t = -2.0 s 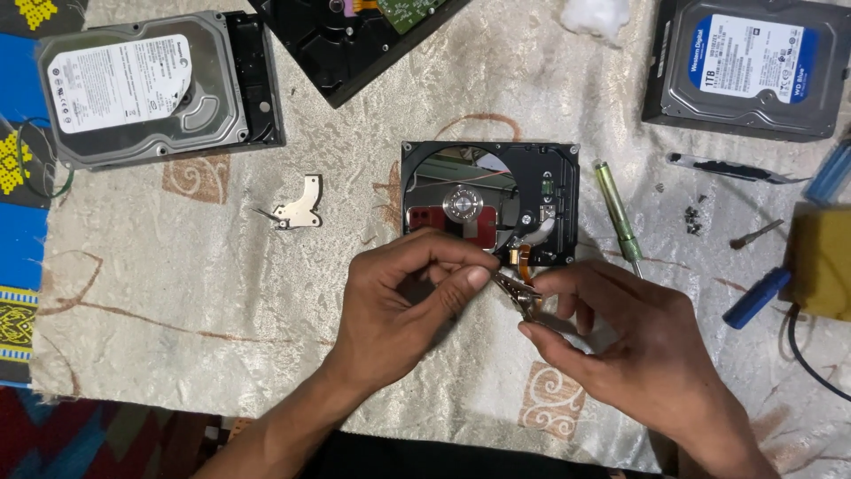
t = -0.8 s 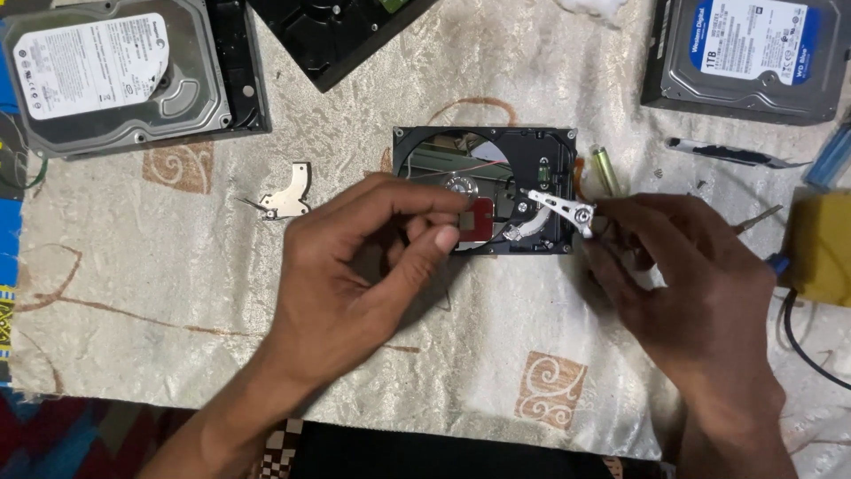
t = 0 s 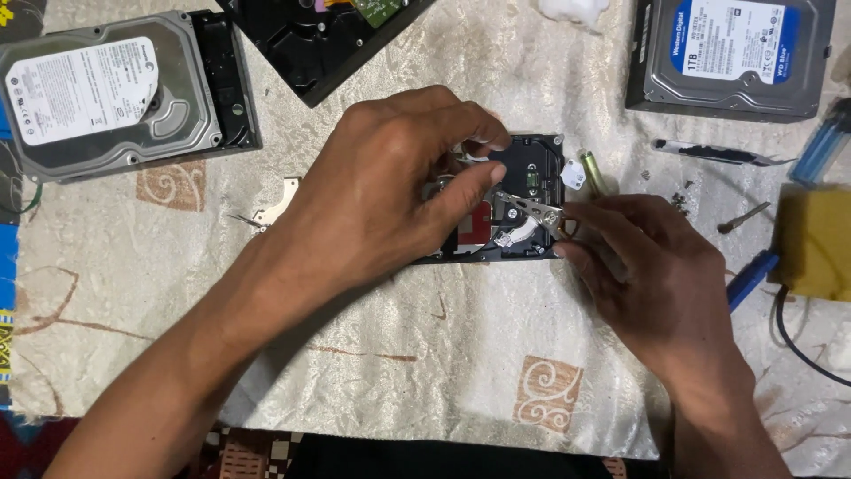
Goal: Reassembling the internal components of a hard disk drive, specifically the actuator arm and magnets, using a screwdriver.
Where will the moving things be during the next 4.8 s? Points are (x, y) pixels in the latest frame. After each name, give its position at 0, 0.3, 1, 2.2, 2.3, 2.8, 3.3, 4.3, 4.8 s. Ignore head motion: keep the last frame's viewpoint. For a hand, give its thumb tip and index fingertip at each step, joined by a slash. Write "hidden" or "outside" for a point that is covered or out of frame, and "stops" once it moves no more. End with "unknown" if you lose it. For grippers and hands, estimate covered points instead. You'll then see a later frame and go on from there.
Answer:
metal hard drive actuator arm: (543, 214) (543, 214) (543, 198) (517, 199) (518, 200) (520, 202) (517, 203) stops
left hand: (499, 168)/(503, 143) (492, 173)/(494, 140) (479, 175)/(485, 133) (474, 188)/(495, 150) (448, 186)/(509, 157) (459, 164)/(491, 146) (481, 183)/(498, 173) (499, 163)/(482, 163) (501, 160)/(487, 162)
right hand: (567, 246)/(572, 206) (561, 245)/(570, 207) (552, 235)/(573, 200) (511, 231)/(541, 203) (510, 232)/(541, 205) (519, 234)/(547, 213) (507, 237)/(538, 213) (534, 230)/(542, 209) (530, 227)/(537, 216)

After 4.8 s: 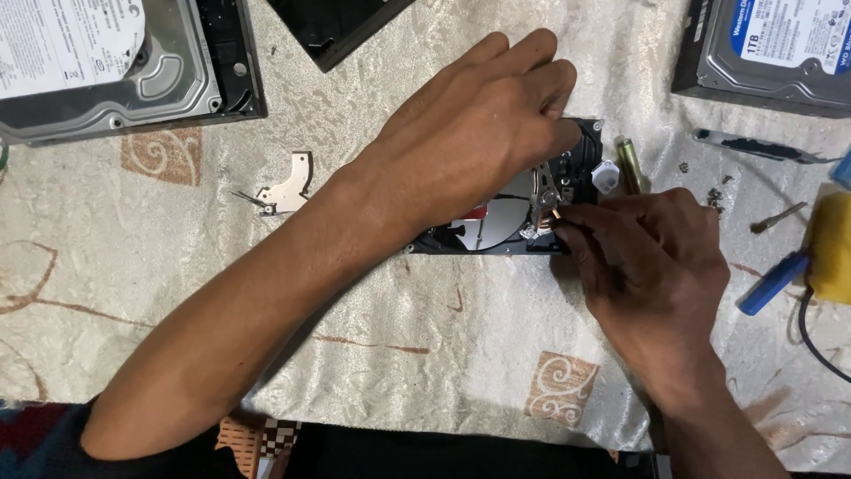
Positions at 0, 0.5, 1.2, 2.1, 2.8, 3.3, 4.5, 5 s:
metal hard drive actuator arm: (545, 197) (555, 202) (554, 199) (552, 202) (552, 217) (551, 208) (546, 201) (544, 202)
left hand: (537, 146)/(524, 149) (538, 153)/(530, 147) (540, 155)/(535, 152) (543, 160)/(524, 160) (564, 179)/(527, 199) (550, 167)/(518, 176) (525, 149)/(525, 145) (506, 210)/(530, 126)
right hand: (559, 221)/(570, 210) (577, 213)/(584, 208) (566, 226)/(583, 209) (538, 226)/(574, 215) stops

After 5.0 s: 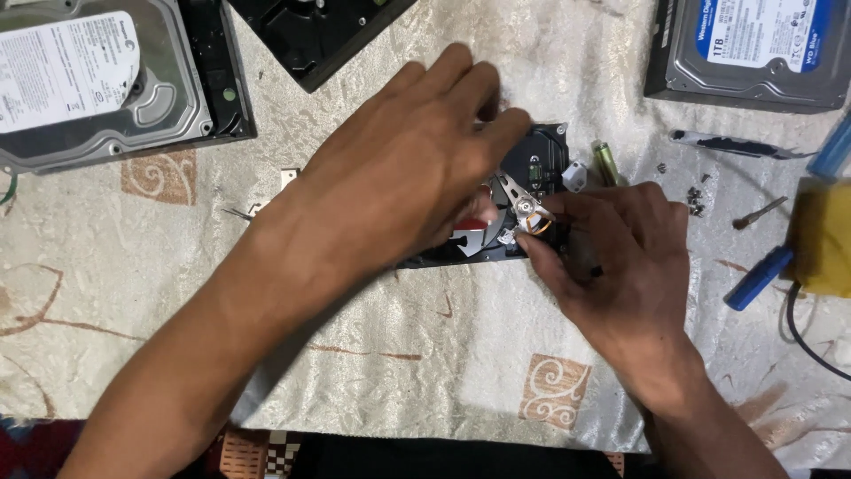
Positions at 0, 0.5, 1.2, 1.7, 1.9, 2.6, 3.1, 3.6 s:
left hand: (486, 214)/(502, 133) (474, 292)/(464, 126) (458, 279)/(470, 125) (456, 281)/(467, 130) (453, 281)/(470, 131) (484, 264)/(494, 132) (461, 166)/(513, 154) (498, 159)/(506, 167)
right hand: (520, 234)/(551, 205) (523, 231)/(547, 202) (515, 235)/(549, 203) (522, 232)/(553, 199) (518, 238)/(552, 202) (510, 239)/(545, 205) (511, 240)/(542, 205) (502, 241)/(540, 201)

